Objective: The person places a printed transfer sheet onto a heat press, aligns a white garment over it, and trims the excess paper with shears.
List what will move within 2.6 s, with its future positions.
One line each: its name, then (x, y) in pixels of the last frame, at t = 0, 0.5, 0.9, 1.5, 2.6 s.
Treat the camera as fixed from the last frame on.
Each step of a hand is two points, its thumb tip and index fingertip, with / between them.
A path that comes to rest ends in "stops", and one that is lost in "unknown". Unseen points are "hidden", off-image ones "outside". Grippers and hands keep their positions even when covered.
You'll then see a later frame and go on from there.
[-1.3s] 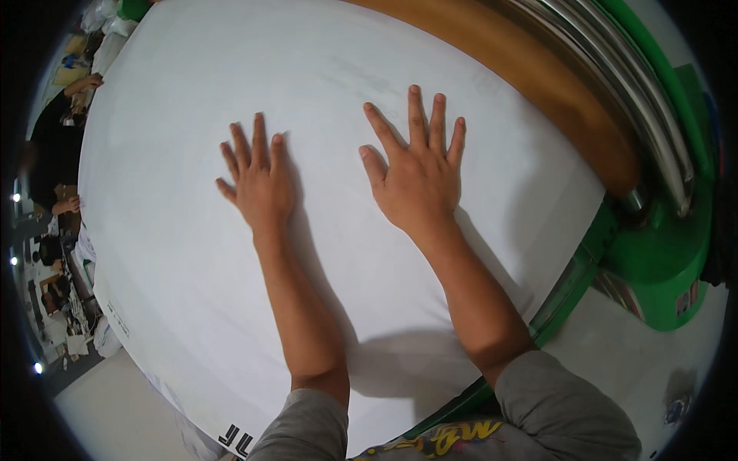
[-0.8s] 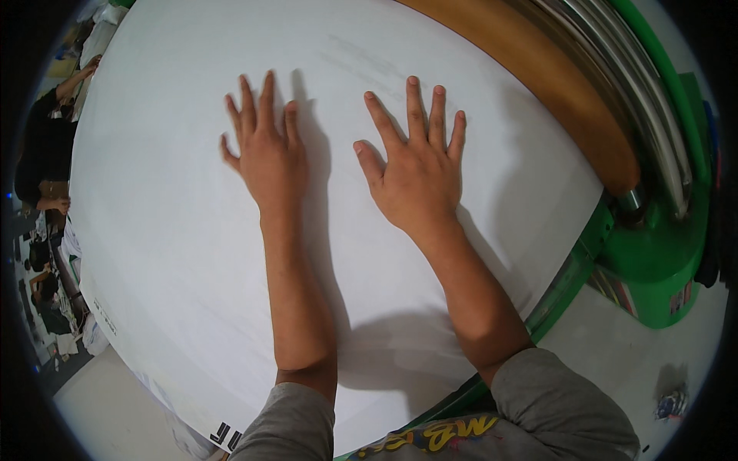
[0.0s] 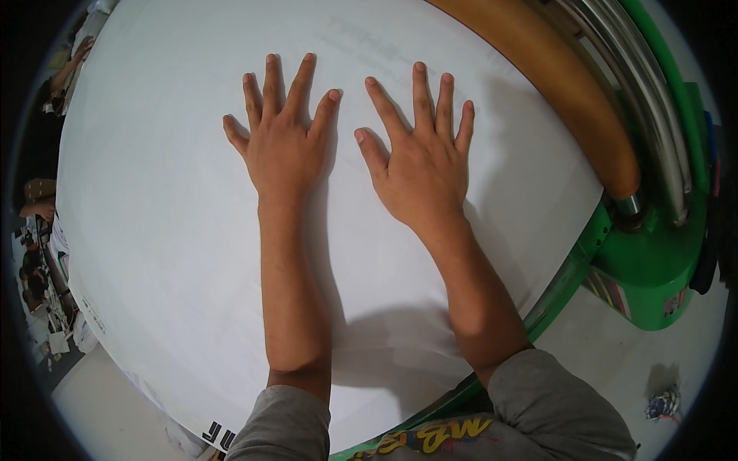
large white transfer sheet: (317, 196) (322, 195) (327, 203) (333, 211) (342, 199)
left hand: (332, 94)/(304, 59) (337, 89)/(306, 54) (338, 88)/(309, 52) (358, 80)/(342, 38) (375, 81)/(364, 44)

